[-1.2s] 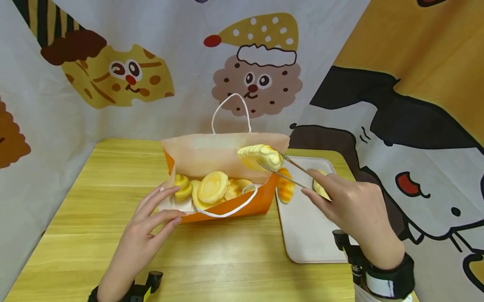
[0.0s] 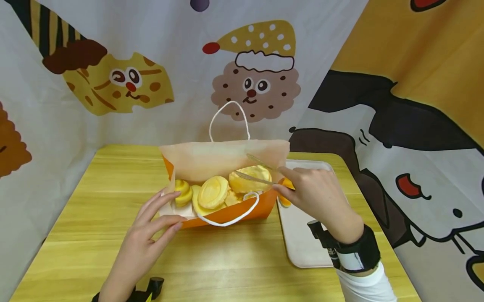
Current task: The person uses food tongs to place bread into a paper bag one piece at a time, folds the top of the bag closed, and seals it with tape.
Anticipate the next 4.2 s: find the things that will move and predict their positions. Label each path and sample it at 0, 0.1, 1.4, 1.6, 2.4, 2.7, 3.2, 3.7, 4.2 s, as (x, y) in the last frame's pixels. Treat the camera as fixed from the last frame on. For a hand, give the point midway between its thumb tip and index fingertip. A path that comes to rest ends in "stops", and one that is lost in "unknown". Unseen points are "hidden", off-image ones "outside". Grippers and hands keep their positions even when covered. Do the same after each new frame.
metal food tongs: (268, 174) (266, 174) (301, 167) (314, 170) (332, 193) (338, 203) (347, 219) (352, 228) (343, 225)
right hand: (279, 184) (278, 184) (316, 183) (328, 187) (345, 212) (347, 222) (357, 237) (362, 244) (353, 243)

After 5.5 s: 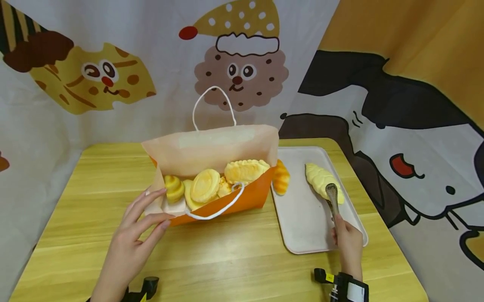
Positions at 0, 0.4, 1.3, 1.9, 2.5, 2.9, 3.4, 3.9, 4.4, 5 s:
metal food tongs: (334, 206) (338, 205) (358, 183) (298, 176) (273, 169) (249, 172) (239, 166) (288, 154) (308, 170) (304, 191)
pale yellow braided bread: (324, 182) (328, 181) (332, 138) (254, 151) (240, 154) (226, 161) (226, 176) stops
right hand: (339, 219) (343, 220) (366, 208) (321, 193) (291, 184) (264, 184) (257, 181) (305, 175) (321, 190) (316, 210)

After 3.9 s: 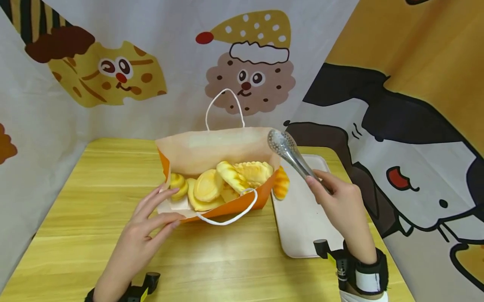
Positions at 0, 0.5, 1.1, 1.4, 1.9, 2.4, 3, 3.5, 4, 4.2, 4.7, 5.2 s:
metal food tongs: (295, 159) (311, 175) (306, 196) (304, 203) (301, 208) (291, 209) (284, 205) (286, 201) (291, 205) (296, 206) (320, 187) (308, 174)
orange striped croissant: (281, 183) (281, 183) (281, 183) (281, 183) (281, 183) (281, 183) (281, 183) (283, 180) (285, 180) (288, 179) (313, 154) (280, 133)
right hand: (310, 179) (323, 195) (316, 215) (313, 222) (309, 223) (298, 219) (291, 216) (292, 211) (295, 213) (299, 215) (325, 202) (320, 192)

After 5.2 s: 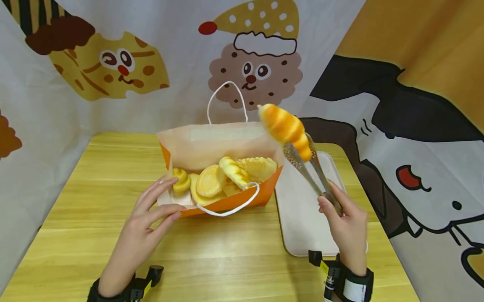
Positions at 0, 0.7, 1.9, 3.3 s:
metal food tongs: (314, 173) (257, 165) (252, 160) (275, 233)
orange striped croissant: (285, 130) (217, 152) (193, 164) (193, 164)
left hand: (183, 216) (184, 216) (185, 215) (185, 180)
right hand: (326, 192) (274, 174) (269, 168) (286, 250)

